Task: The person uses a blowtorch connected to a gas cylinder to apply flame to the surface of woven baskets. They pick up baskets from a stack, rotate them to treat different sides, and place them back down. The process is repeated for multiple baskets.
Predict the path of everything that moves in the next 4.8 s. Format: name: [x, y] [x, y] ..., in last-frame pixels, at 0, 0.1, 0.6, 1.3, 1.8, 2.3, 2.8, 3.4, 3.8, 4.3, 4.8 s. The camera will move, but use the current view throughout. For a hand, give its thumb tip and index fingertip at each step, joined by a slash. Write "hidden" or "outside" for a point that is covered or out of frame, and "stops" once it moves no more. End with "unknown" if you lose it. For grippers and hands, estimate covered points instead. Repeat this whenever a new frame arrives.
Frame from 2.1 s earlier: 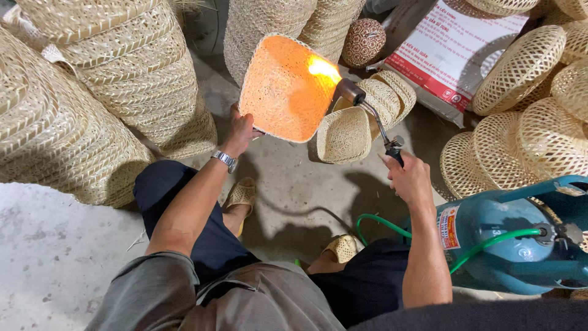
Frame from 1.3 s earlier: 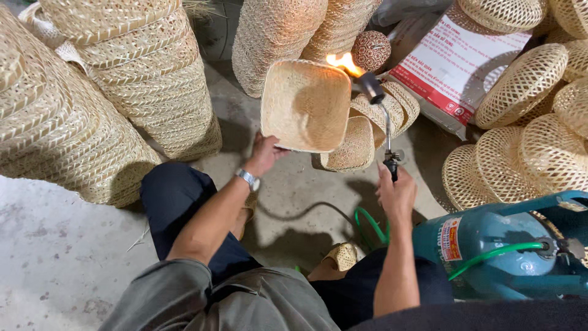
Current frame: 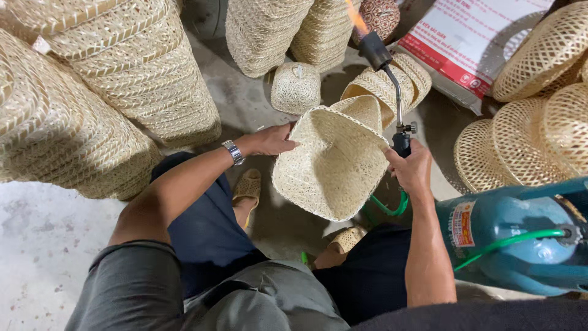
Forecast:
square woven basket: [331, 163] [329, 160] [327, 101] [312, 76] [280, 42] [279, 42] [271, 44] [290, 53] [283, 61] [267, 91] [273, 53]
gas blowtorch: [397, 94] [395, 90] [334, 113] [325, 113] [330, 114] [329, 104] [338, 119] [340, 111] [370, 126] [467, 125] [374, 144]
left hand: [297, 146]/[297, 128] [296, 142]/[300, 132] [292, 115]/[286, 102] [284, 106]/[274, 87] [261, 90]/[241, 62] [255, 91]/[236, 69] [253, 88]/[234, 72] [259, 84]/[239, 69] [245, 73]/[240, 66] [238, 83]/[232, 64] [224, 71]/[221, 67]
right hand: [385, 147]/[394, 150] [387, 141]/[392, 145] [350, 154]/[357, 153] [340, 152]/[349, 149] [343, 158]/[354, 155] [338, 155]/[351, 156] [352, 166]/[360, 164] [350, 157]/[363, 158] [379, 177]/[385, 179] [443, 184]/[435, 192] [392, 199]/[391, 200]

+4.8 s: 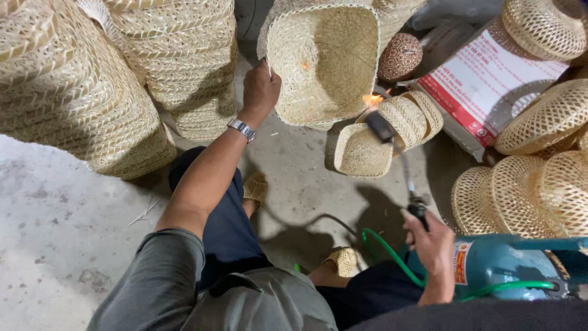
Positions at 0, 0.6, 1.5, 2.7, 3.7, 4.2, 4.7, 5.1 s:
square woven basket: [322, 64] [316, 95] [304, 121] [303, 85] [300, 67] [296, 65] [307, 79] [308, 92]
gas blowtorch: [402, 164] [400, 137] [378, 161] [398, 146] [381, 162] [376, 153] [390, 141] [375, 130]
left hand: [273, 72]/[271, 68] [277, 81]/[275, 78] [292, 87]/[297, 82] [268, 61]/[273, 65] [252, 59]/[262, 55] [255, 54]/[260, 64] [279, 65]/[279, 77] [286, 72]/[285, 86]
right hand: [413, 216]/[410, 217] [402, 187]/[406, 186] [390, 205]/[391, 216] [408, 190]/[406, 201] [396, 207]/[395, 215] [391, 198]/[390, 208] [405, 188]/[404, 201] [393, 177]/[394, 186]

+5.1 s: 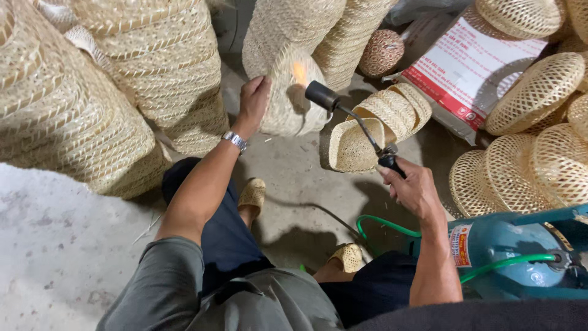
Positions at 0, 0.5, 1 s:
gas blowtorch: [360, 124] [368, 150] [380, 127]
left hand: [269, 77]/[270, 90] [247, 73]/[253, 70] [278, 82]/[275, 94]
right hand: [382, 169]/[385, 177] [388, 191]/[390, 200] [400, 173]/[400, 181]

